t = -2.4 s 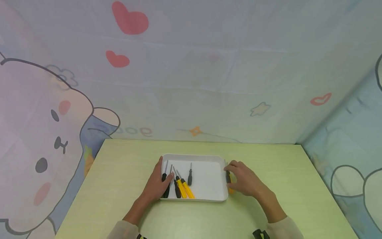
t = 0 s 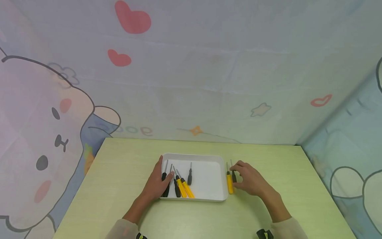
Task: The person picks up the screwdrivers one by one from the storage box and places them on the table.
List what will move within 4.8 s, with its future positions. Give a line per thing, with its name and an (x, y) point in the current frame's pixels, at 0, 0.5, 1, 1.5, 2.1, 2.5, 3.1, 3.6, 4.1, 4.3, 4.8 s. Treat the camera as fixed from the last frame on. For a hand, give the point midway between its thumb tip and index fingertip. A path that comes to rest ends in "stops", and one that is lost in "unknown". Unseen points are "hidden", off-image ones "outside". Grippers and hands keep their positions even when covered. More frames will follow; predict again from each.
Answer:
right hand: (227, 174) (229, 175) (229, 176) (229, 178) (229, 180) (229, 181) (229, 181) (229, 180) (227, 174) (223, 171) (213, 171)

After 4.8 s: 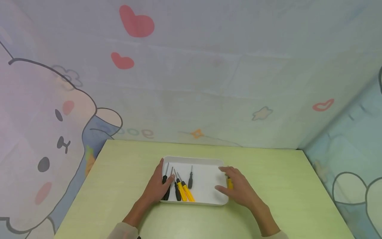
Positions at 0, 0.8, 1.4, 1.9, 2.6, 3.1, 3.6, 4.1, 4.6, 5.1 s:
right hand: (214, 174) (202, 176) (199, 177) (194, 175) (190, 174) (187, 175) stops

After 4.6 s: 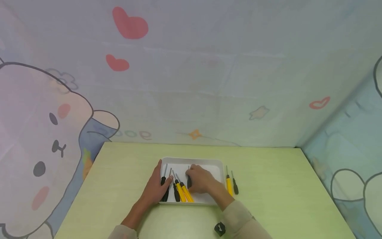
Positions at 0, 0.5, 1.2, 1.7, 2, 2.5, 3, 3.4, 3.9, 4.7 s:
small black screwdriver: (189, 179) (190, 179) (190, 178) (190, 179) (192, 179) (195, 180) (195, 180) (197, 178) (198, 177) (203, 177)
right hand: (187, 179) (187, 179) (187, 178) (187, 178) (189, 178) (191, 178) (192, 178) (194, 177) (195, 175) (199, 176)

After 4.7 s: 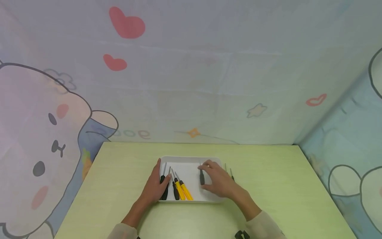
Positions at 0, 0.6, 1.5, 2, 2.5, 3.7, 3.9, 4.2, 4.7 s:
small black screwdriver: (202, 175) (206, 175) (213, 173) (216, 173) (220, 172) (229, 170) (230, 170) (233, 171) (235, 171)
right hand: (198, 174) (202, 173) (209, 172) (211, 171) (215, 170) (224, 169) (225, 169) (226, 169) (229, 169)

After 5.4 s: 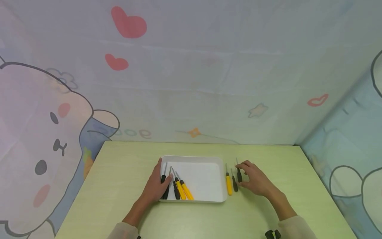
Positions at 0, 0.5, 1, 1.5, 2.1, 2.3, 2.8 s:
small black screwdriver: (239, 173) (241, 176) (241, 179) stops
right hand: (233, 172) (235, 173) (235, 177) stops

